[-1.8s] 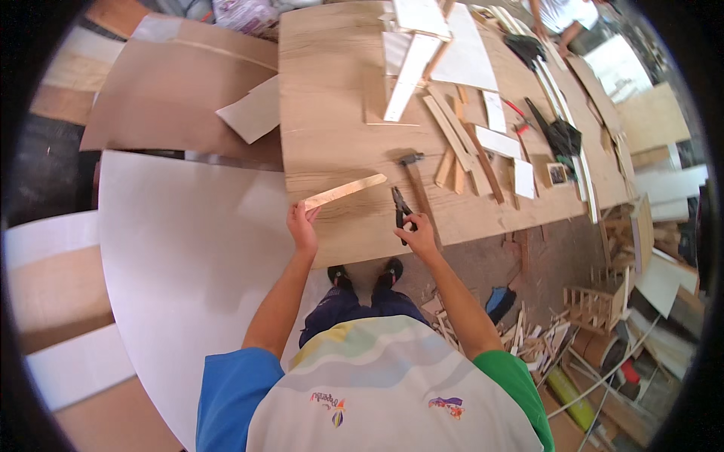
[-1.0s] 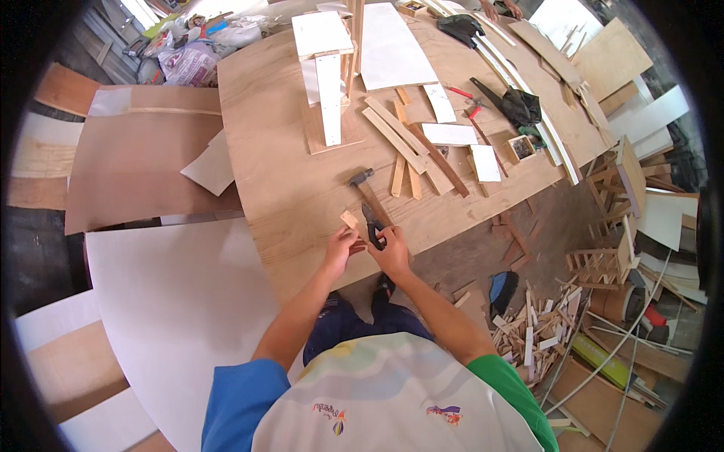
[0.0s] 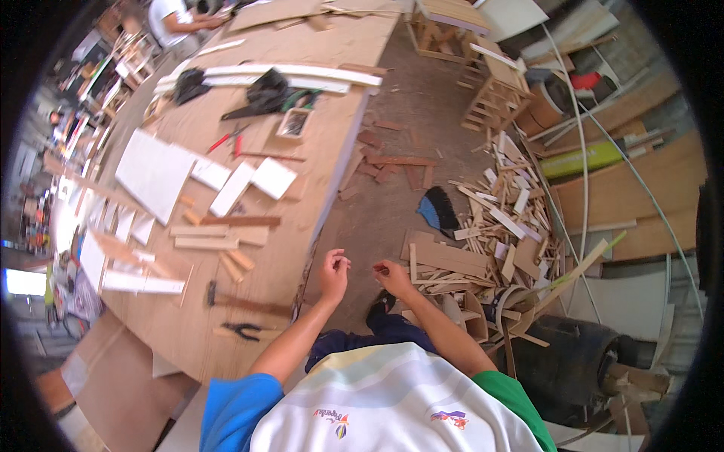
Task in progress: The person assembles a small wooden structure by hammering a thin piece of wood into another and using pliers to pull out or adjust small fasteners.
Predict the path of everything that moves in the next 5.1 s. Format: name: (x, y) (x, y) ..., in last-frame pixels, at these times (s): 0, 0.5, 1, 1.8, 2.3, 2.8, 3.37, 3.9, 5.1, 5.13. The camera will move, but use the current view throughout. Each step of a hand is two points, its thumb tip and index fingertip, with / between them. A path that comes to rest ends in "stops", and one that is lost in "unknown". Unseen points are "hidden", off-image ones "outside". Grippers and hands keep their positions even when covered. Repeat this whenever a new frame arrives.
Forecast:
long brown plank with a green mark: (400, 160) (400, 160) (400, 160) (420, 167) (456, 97) (420, 40) (294, 80) (269, 97) (248, 120) (250, 123)
left hand: (346, 260)/(344, 254) (430, 187)/(428, 180) (417, 149)/(416, 145) (412, 172)/(407, 168) (457, 99)/(461, 102) (425, 65)/(418, 55) (310, 104)/(299, 99) (271, 107)/(263, 106) (235, 125)/(226, 119) (229, 130)/(222, 121)
right hand: (376, 274)/(376, 267) (440, 203)/(440, 201) (437, 165)/(437, 166) (430, 179)/(430, 180) (458, 115)/(458, 113) (428, 60)/(424, 57) (314, 100)/(307, 93) (282, 102)/(275, 93) (293, 117)/(273, 102) (297, 121)/(277, 105)

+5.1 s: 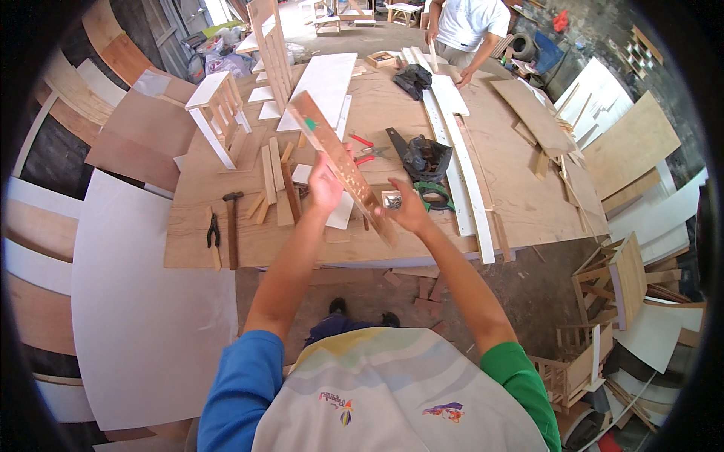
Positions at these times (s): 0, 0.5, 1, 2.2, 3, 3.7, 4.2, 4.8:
long brown plank with a green mark: (343, 168) (359, 187) (372, 194) (380, 189) (358, 200) (364, 190) (371, 156) (371, 155)
left hand: (323, 154)/(337, 141) (340, 162)/(345, 159) (365, 167)/(362, 166) (370, 158)/(371, 158) (345, 165)/(346, 167) (365, 200)/(365, 192) (363, 196)/(362, 197) (276, 233)/(278, 230)
right hand: (378, 208)/(391, 180) (376, 237)/(380, 232) (381, 246)/(385, 241) (385, 240)/(391, 236) (362, 241)/(371, 240) (370, 239)/(373, 238) (370, 195)/(379, 192) (294, 230)/(293, 223)

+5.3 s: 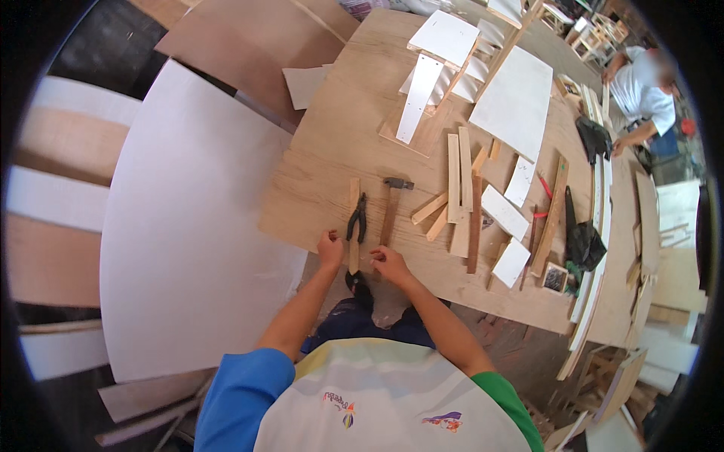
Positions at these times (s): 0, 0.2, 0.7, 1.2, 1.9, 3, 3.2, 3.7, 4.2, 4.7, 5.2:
thin light wooden strip: (354, 226) (354, 226) (354, 226) (359, 221) (339, 220) (345, 205) (343, 202) (344, 195) (343, 204) (341, 215) (339, 225)
black pliers: (359, 217) (359, 217) (357, 214) (362, 210) (363, 222) (377, 223) (376, 218) (382, 208) (382, 207) (392, 222) (400, 229)
left hand: (336, 237)/(332, 228) (341, 236)/(339, 228) (343, 233)/(346, 227) (348, 231)/(355, 230) (338, 231)/(343, 223) (352, 225)/(356, 206) (353, 221)/(356, 202) (357, 214)/(360, 194) (358, 219)/(365, 202) (358, 226)/(364, 214) (356, 234)/(364, 223)
right hand: (371, 261)/(372, 252) (365, 245)/(369, 233) (352, 225)/(367, 220) (352, 221)/(375, 221) (360, 228)/(371, 229) (368, 234)/(380, 224) (368, 231)/(376, 220) (369, 221)/(381, 216) (371, 222)/(386, 221) (382, 238)/(399, 235) (397, 243)/(412, 230)

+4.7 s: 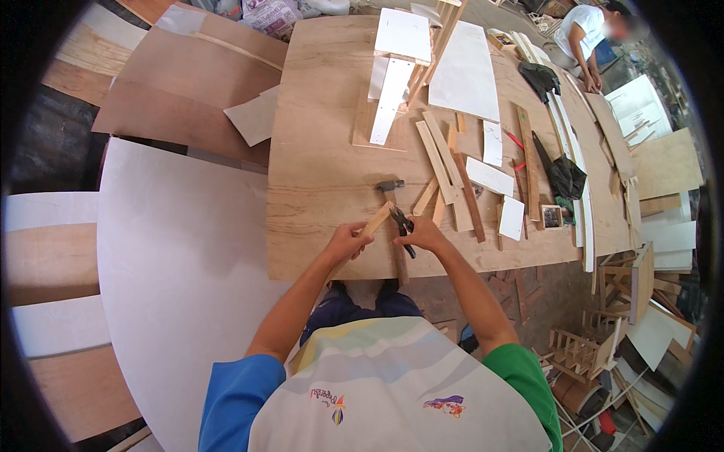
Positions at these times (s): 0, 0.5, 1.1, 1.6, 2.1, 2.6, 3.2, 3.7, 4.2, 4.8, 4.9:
thin light wooden strip: (361, 236) (363, 245) (363, 247) (359, 246) (358, 243) (355, 239) (343, 233) (334, 237) (334, 263) (344, 297) (344, 301)
black pliers: (403, 224) (411, 228) (414, 227) (408, 226) (409, 224) (402, 225) (397, 228) (413, 222) (417, 227) stops
claw hammer with wooden handle: (397, 229) (397, 229) (397, 229) (397, 229) (397, 229) (397, 229) (397, 229) (397, 229) (400, 225) (395, 271) (397, 271)
left hand: (372, 239)/(372, 226) (374, 247)/(375, 235) (376, 249)/(376, 238) (370, 248)/(368, 237) (367, 247)/(365, 233) (362, 241)/(359, 224) (353, 235)/(349, 218) (341, 238)/(339, 216) (336, 260)/(336, 258) (345, 304)/(351, 303) (346, 311)/(351, 307)
right hand: (397, 242)/(410, 233) (411, 241)/(419, 224) (425, 230)/(425, 223) (420, 233)/(421, 225) (421, 236)/(419, 227) (414, 234)/(415, 227) (390, 222)/(392, 222) (411, 236)/(424, 222) (397, 254)/(408, 243) (381, 292)/(387, 287) (384, 292)/(389, 287)

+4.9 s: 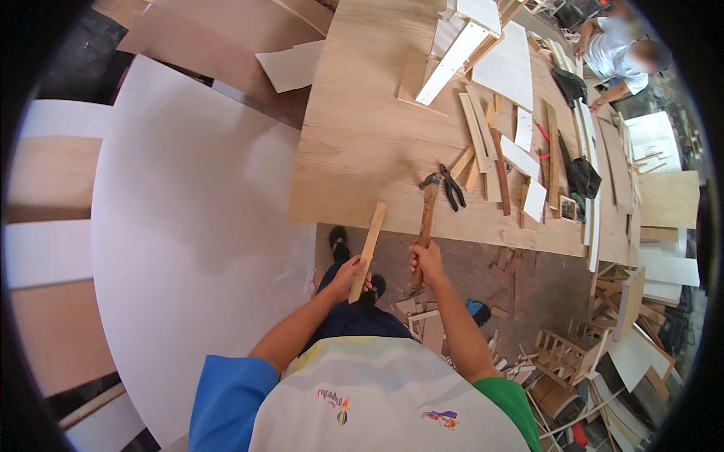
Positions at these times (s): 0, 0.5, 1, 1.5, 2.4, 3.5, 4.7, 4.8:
thin light wooden strip: (368, 252) (368, 270) (368, 274) (366, 274) (367, 271) (368, 273) (359, 274) (360, 273)
claw hammer with wooden handle: (425, 228) (425, 240) (404, 265) (398, 271) (402, 262) (412, 263) (398, 263) (399, 264)
left hand: (366, 264)/(370, 262) (366, 277)/(377, 285) (367, 284)/(377, 292) (365, 282)/(374, 291) (366, 280)/(374, 289) (365, 282)/(373, 290) (358, 283)/(366, 293) (358, 283)/(366, 293)
right hand: (411, 247)/(416, 243) (413, 257)/(416, 250) (402, 286)/(405, 278) (395, 290)/(399, 282) (401, 281)/(404, 273) (399, 284)/(401, 278) stops

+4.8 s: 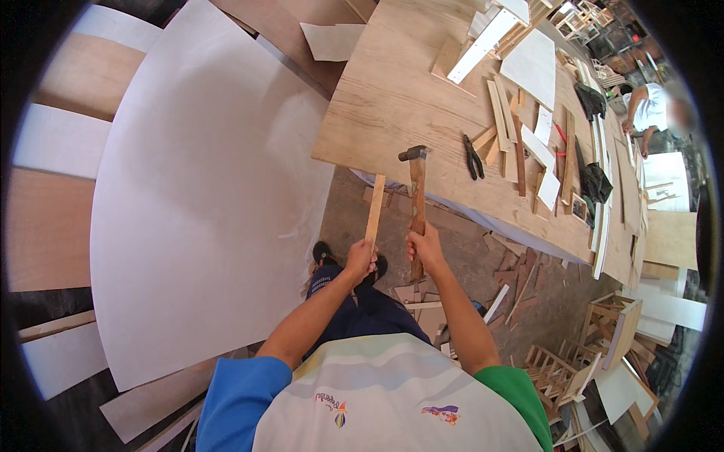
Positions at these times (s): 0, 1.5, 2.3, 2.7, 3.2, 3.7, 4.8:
thin light wooden strip: (372, 227) (366, 223) (363, 224) (364, 238) (370, 220) (369, 220) (356, 217)
claw hammer with wooden handle: (417, 211) (409, 219) (413, 211) (420, 222) (428, 216) (411, 218) (404, 218)
left hand: (369, 237)/(376, 250) (364, 236)/(369, 247) (361, 237)/(365, 250) (359, 247)/(364, 261) (368, 230)/(372, 245) (365, 229)/(369, 244) (353, 225)/(356, 240)
right hand: (409, 237)/(411, 229) (408, 245)/(409, 239) (410, 236)/(411, 230) (414, 247)/(414, 240) (420, 238)/(420, 232) (402, 239)/(403, 233) (397, 242)/(397, 234)

